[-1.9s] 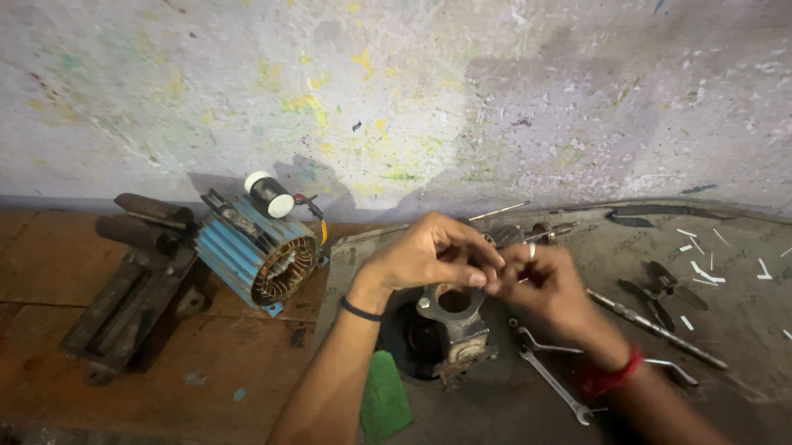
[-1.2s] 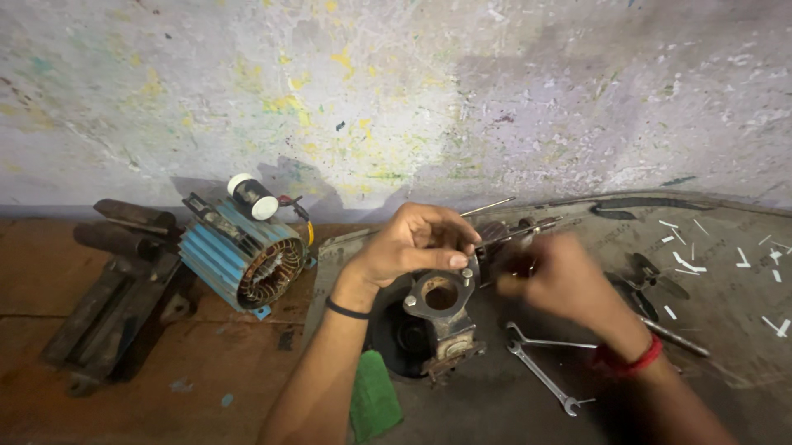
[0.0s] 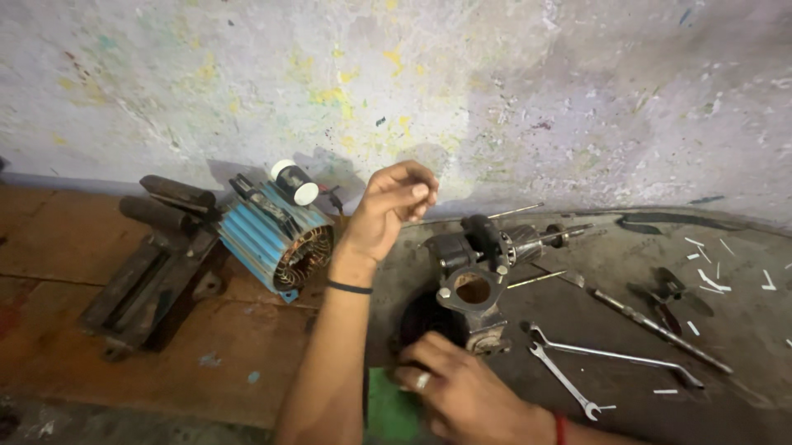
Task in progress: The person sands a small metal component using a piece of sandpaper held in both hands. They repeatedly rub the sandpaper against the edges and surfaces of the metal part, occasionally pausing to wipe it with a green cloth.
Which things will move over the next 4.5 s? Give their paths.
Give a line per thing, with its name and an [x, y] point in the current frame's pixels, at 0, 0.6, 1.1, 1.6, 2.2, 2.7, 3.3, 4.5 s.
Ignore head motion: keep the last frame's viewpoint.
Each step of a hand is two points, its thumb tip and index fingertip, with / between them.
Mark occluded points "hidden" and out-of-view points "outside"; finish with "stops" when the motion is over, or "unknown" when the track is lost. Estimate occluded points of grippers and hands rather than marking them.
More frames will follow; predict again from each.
green-backed sandpaper piece: [391, 405] [468, 286] [435, 201] [445, 206] [449, 210] [448, 209] [449, 213] [454, 215]
left hand: [423, 189]/[431, 185] [459, 274]/[482, 244] [425, 197]/[436, 165] [433, 200]/[445, 168] [439, 205]/[451, 174] [438, 205]/[450, 174] [439, 206]/[451, 176] [444, 208]/[457, 178]
right hand: [435, 420]/[399, 380] [507, 269]/[509, 255] [501, 287]/[492, 270] [493, 284]/[495, 273] [501, 282]/[496, 260] [492, 289]/[492, 275] [489, 288]/[487, 270] [487, 283]/[487, 271]

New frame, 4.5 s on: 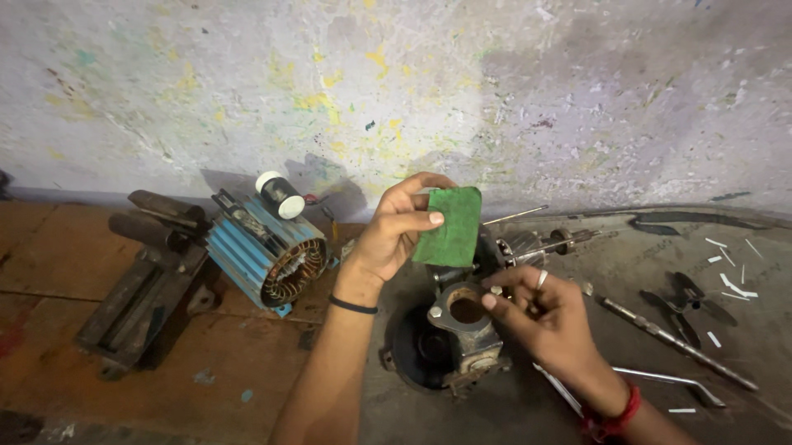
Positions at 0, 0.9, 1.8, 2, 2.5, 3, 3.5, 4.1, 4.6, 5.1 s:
green-backed sandpaper piece: [449, 227] [452, 232] [456, 250] [462, 252] [445, 255] stops
left hand: [438, 221]/[452, 187] [447, 219]/[454, 190] [399, 239]/[427, 233] [405, 224]/[435, 229] [423, 235]/[445, 216] [423, 230]/[442, 207] stops
right hand: [487, 300]/[487, 287] [490, 301]/[494, 289] [491, 301]/[499, 290] [493, 304]/[489, 286] [498, 307]/[497, 294] [519, 281]/[528, 301] [508, 282]/[522, 302] [521, 276]/[498, 288] [501, 295]/[505, 289] [545, 266]/[545, 309]

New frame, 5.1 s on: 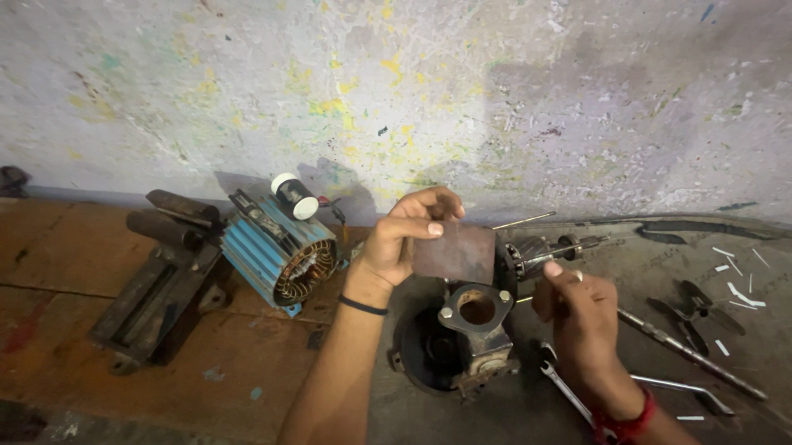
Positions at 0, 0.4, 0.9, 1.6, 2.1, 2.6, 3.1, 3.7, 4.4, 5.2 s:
green-backed sandpaper piece: [454, 252] [454, 251] [456, 256] [482, 308] [482, 307] [486, 311] [486, 311] [482, 308] [480, 310] [473, 305]
left hand: [436, 232]/[454, 210] [434, 232]/[454, 208] [438, 236]/[456, 213] [474, 279]/[493, 256] [480, 276]/[493, 259] [477, 279]/[494, 252] [478, 278]/[492, 249] [475, 277]/[488, 250] stops
right hand: [555, 269]/[553, 311] [537, 279]/[525, 293] [541, 279]/[538, 262] [532, 281]/[517, 260] [510, 307]/[486, 292] [513, 300]/[492, 289] [516, 301]/[499, 286] [504, 297]/[499, 284] [503, 310]/[492, 302] [492, 307]/[482, 299]

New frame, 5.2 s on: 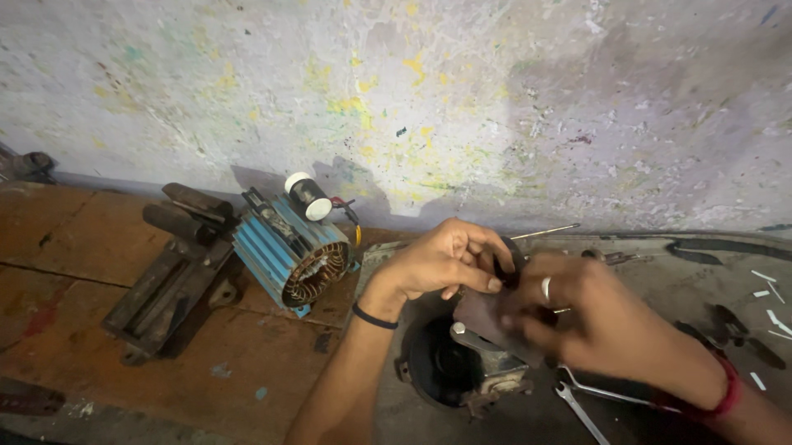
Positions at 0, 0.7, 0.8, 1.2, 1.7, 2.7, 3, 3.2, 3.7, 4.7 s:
right hand: [514, 327]/[503, 318] [515, 332]/[502, 326] [512, 336]/[503, 332] [504, 343]/[494, 329] [521, 329]/[507, 317] [515, 335]/[503, 323] [520, 332]/[504, 334] [515, 346]/[505, 341] [528, 332]/[508, 324] [512, 340]/[504, 331]

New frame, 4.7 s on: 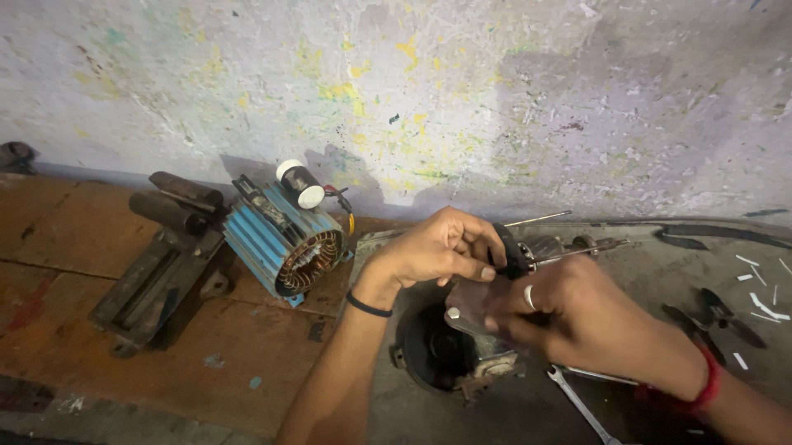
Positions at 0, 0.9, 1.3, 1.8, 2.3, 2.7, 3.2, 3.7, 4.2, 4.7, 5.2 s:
small metal nut: hidden [489, 302] [487, 299] [470, 297] hidden hidden hidden hidden hidden hidden hidden
right hand: [501, 325]/[493, 316] [506, 311]/[492, 295] [512, 302]/[495, 289] [518, 326]/[492, 316] [509, 325]/[490, 310] [506, 309]/[492, 297] [505, 320]/[490, 306] [504, 329]/[494, 318] [508, 327]/[494, 320] [507, 315]/[503, 313] [514, 313]/[502, 302]

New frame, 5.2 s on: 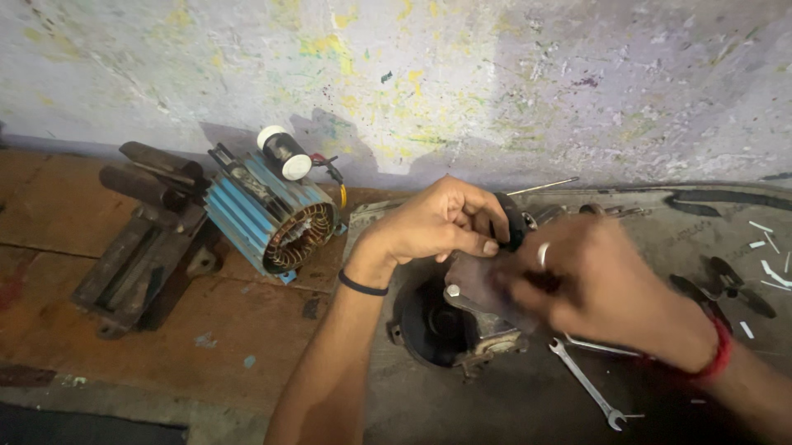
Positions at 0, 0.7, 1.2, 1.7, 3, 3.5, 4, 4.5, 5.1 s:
left hand: [493, 254]/[506, 238] [491, 254]/[504, 240] [484, 253]/[487, 245] [489, 252]/[492, 247] [485, 250]/[493, 245] [484, 252]/[493, 245] [483, 251]/[492, 243] [487, 250]/[512, 234] [490, 251]/[515, 237]

